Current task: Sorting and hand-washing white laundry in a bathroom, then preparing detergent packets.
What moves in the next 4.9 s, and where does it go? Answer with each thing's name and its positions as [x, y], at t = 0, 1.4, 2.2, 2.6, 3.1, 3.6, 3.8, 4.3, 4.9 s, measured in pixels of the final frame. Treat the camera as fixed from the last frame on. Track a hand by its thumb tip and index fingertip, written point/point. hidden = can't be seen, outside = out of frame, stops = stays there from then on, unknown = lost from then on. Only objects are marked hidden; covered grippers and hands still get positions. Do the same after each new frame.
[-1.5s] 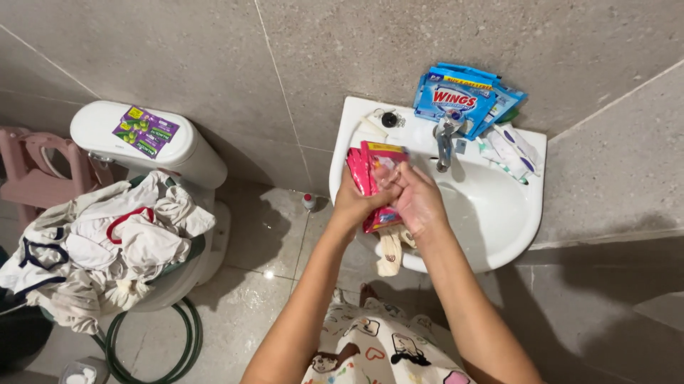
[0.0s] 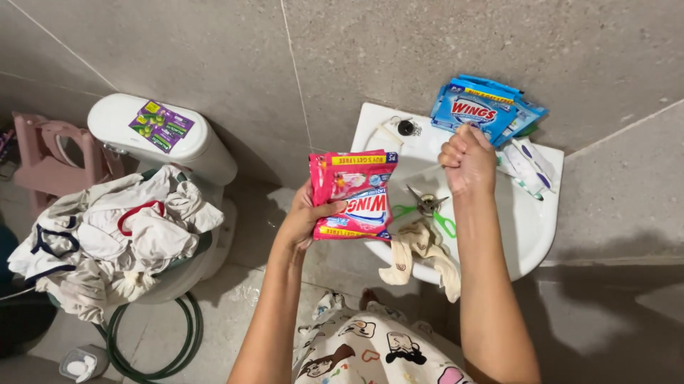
pink Wings detergent packets: [354, 196] [388, 186] [351, 194] [349, 186] [345, 188] [337, 182] [344, 187] [373, 193] [404, 201]
strip of clear tape: hidden hidden hidden [394, 173] [389, 180] [387, 183] [387, 186] [410, 197] [422, 188]
left hand: [344, 206]/[339, 175] [379, 201]/[385, 184] [334, 201]/[340, 193] [334, 191]/[337, 185] [330, 192]/[335, 185] [322, 188]/[327, 181] [328, 191]/[333, 186] [359, 197]/[363, 192] [392, 191]/[384, 164]
right hand: [466, 124]/[469, 136] [381, 180]/[399, 201] [445, 162]/[448, 178] [399, 193]/[401, 186] [395, 185]/[398, 178] [392, 187]/[399, 188] [387, 196]/[386, 189] [417, 198]/[423, 196] [431, 185]/[433, 178]

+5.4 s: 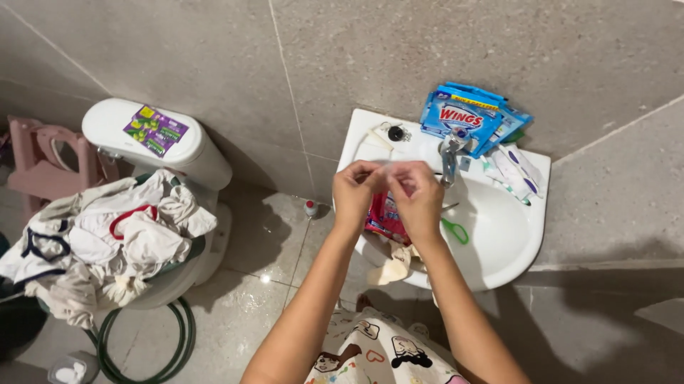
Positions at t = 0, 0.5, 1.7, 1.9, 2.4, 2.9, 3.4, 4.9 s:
strip of clear tape: [385, 170] [264, 201] outside outside outside hidden hidden hidden
left hand: [380, 169]/[383, 169] [263, 203]/[269, 204] outside outside outside unknown
right hand: [390, 176]/[394, 167] [273, 213]/[266, 198] outside outside unknown

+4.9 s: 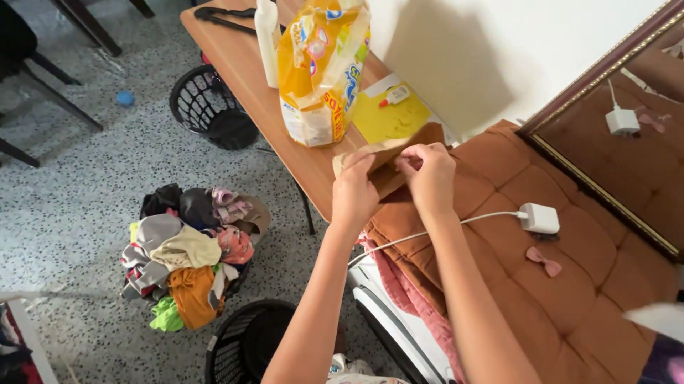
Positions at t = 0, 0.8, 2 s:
brown paper bag: [387, 162] [417, 151] hidden
left hand: [364, 179]/[372, 155] [400, 187]/[407, 170] outside
right hand: [402, 160]/[405, 154] [439, 191]/[441, 182] outside

